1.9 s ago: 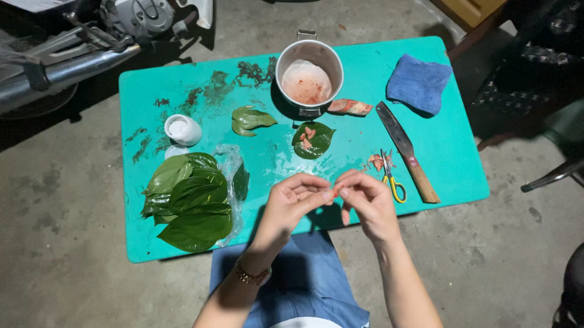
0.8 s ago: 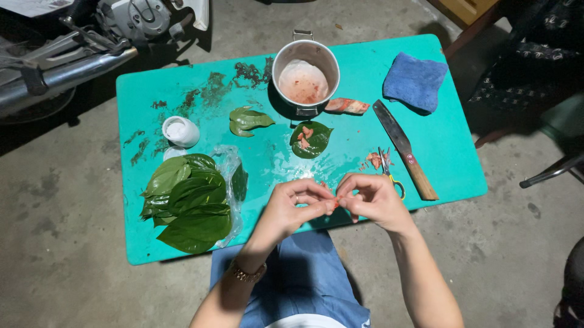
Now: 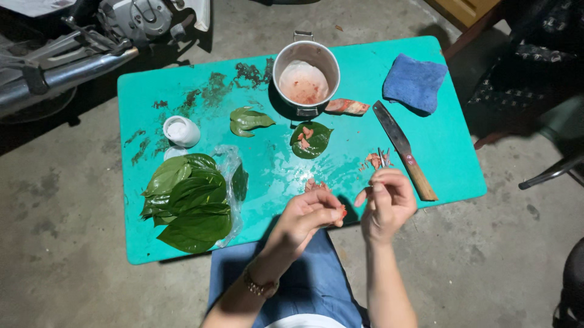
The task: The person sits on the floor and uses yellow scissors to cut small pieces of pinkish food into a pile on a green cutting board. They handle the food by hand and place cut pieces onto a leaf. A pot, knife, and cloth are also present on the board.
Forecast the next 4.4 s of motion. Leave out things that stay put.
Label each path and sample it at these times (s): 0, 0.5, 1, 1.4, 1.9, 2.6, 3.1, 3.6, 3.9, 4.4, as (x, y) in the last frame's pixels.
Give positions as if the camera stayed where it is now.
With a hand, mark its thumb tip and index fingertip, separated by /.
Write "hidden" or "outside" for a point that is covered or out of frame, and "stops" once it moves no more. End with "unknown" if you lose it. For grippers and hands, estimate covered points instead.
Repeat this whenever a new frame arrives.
small pinkish food piece: (343, 211) (333, 190) (333, 189) (313, 173) (304, 126) hidden hidden hidden hidden hidden
small pinkish food piece: hidden hidden hidden hidden hidden (311, 181) (312, 166) hidden hidden hidden
small pinkish food piece: hidden hidden hidden hidden hidden hidden hidden hidden (324, 180) (332, 192)
left hand: (334, 211)/(339, 207) (328, 193)/(328, 185) (324, 192)/(325, 185) (306, 179)/(306, 173) (301, 139)/(301, 133) (311, 184)/(309, 181) (308, 165)/(310, 164) (306, 150)/(309, 142) (325, 185)/(324, 180) (325, 191)/(328, 188)
right hand: (379, 184)/(378, 183) (371, 171)/(366, 177) (341, 192)/(338, 190) (340, 188)/(336, 188) (355, 199)/(349, 200) (346, 202)/(343, 203) (342, 203)/(337, 205) (353, 202)/(349, 204) (353, 202)/(348, 204) (340, 195)/(338, 195)

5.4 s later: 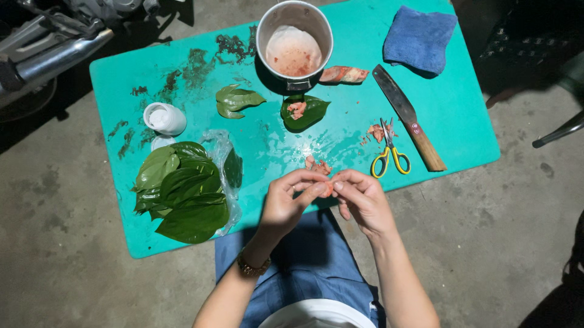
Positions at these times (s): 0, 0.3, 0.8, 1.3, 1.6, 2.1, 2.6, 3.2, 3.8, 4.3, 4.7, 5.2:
small pinkish food piece: (329, 187) (328, 185) (330, 190) (333, 192) (332, 194) (340, 202) (332, 190) (335, 199) (341, 197) (339, 177) stops
left hand: (322, 186)/(325, 181) (321, 186)/(324, 179) (322, 188)/(324, 182) (328, 192)/(328, 188) (325, 196)/(328, 188) (331, 201)/(334, 196) (328, 195)/(327, 185) (325, 201)/(332, 192) (333, 196)/(336, 189) (330, 177)/(327, 168) (330, 180)/(327, 170) (333, 182)/(331, 174)
right hand: (337, 184)/(331, 183) (337, 190)/(334, 187) (338, 192)/(337, 190) (341, 190)/(342, 189) (338, 196)/(340, 194) (347, 195)/(347, 193) (347, 184)/(348, 189) (343, 198)/(339, 195) (352, 193)/(352, 191) (351, 177)/(347, 173) stops

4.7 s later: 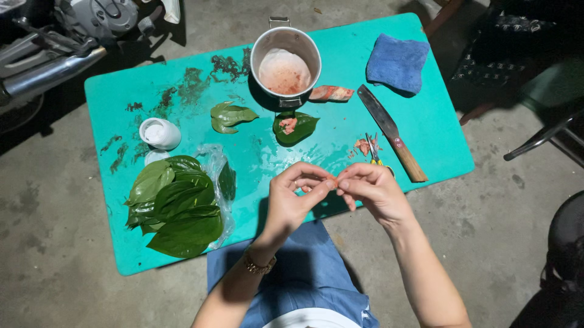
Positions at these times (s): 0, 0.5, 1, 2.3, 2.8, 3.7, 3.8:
small pinkish food piece: (335, 182) (338, 183) (333, 187) (295, 139) (287, 125) hidden hidden
left hand: (329, 184)/(326, 175) (332, 185)/(329, 178) (326, 187)/(326, 180) (297, 142)/(289, 136) (281, 131)/(280, 120) (306, 170)/(306, 165) (306, 169)/(309, 166)
right hand: (345, 183)/(341, 182) (345, 181)/(343, 182) (341, 189)/(339, 189) (372, 150)/(366, 152) (371, 149)/(371, 146) (357, 167)/(356, 162) (357, 167)/(355, 164)

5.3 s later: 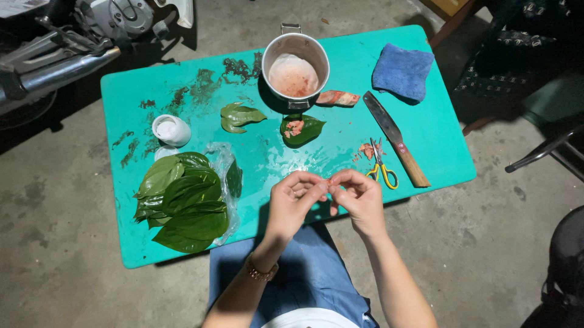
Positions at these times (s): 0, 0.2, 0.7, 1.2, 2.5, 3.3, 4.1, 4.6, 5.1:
small pinkish food piece: (328, 186) (327, 186) (331, 180) (313, 169) hidden hidden hidden hidden hidden
small pinkish food piece: hidden hidden hidden hidden (306, 172) (322, 178) (325, 181) (307, 159) (293, 128)
left hand: (322, 185)/(322, 181) (321, 188)/(322, 184) (322, 185)/(326, 179) (313, 172)/(316, 170) (305, 177)/(304, 170) (316, 180)/(316, 176) (318, 184)/(319, 181) (303, 163)/(306, 160) (291, 129)/(288, 130)
right hand: (332, 189)/(333, 186) (333, 189)/(333, 186) (339, 183)/(337, 181) (348, 176)/(343, 178) (342, 157)/(341, 155) (330, 179)/(325, 182) (335, 180)/(330, 180) (353, 160)/(356, 151) (354, 174)/(353, 171)

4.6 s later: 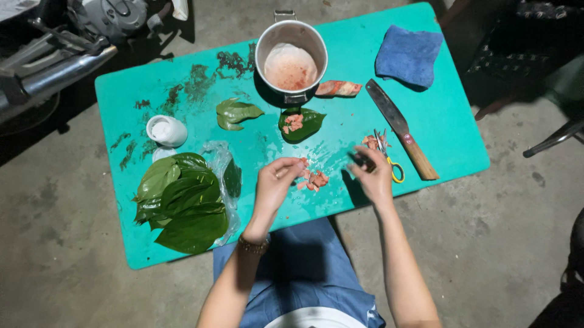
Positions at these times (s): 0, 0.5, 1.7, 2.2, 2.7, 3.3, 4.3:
small pinkish food piece: (304, 161) (290, 128) hidden hidden hidden hidden hidden
small pinkish food piece: hidden hidden (317, 174) (324, 180) (328, 185) (327, 192) (329, 203)
left hand: (299, 166)/(303, 162) (287, 129)/(284, 130) (311, 177)/(312, 174) (314, 185)/(320, 179) (321, 191)/(320, 180) (321, 193)/(322, 189) (324, 203)/(325, 197)
right hand: (353, 160)/(356, 150) (355, 174)/(354, 170) (337, 183)/(335, 181) (334, 187)/(333, 183) (337, 191)/(335, 189) (335, 194)/(333, 192) (346, 192)/(344, 193)

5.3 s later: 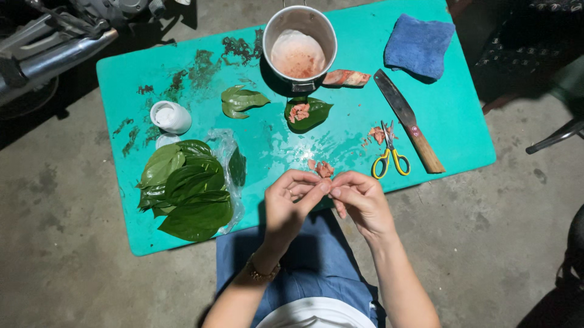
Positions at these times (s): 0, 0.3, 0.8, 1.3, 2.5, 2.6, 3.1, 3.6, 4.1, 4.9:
left hand: (324, 188)/(319, 182) (326, 189)/(320, 181) (326, 191)/(323, 183) (329, 196)/(324, 186) (328, 193)/(331, 186) (328, 191)/(330, 185) (329, 189)/(334, 184) (331, 191)/(331, 183) (331, 186)/(331, 178) (294, 136)/(291, 135)
right hand: (337, 190)/(334, 186) (341, 190)/(336, 189) (340, 194)/(337, 192) (342, 194)/(341, 192) (345, 191)/(341, 189) (344, 192)/(340, 190) (343, 190)/(342, 187) (344, 190)/(343, 186) (360, 173)/(360, 173) (363, 159)/(364, 153)

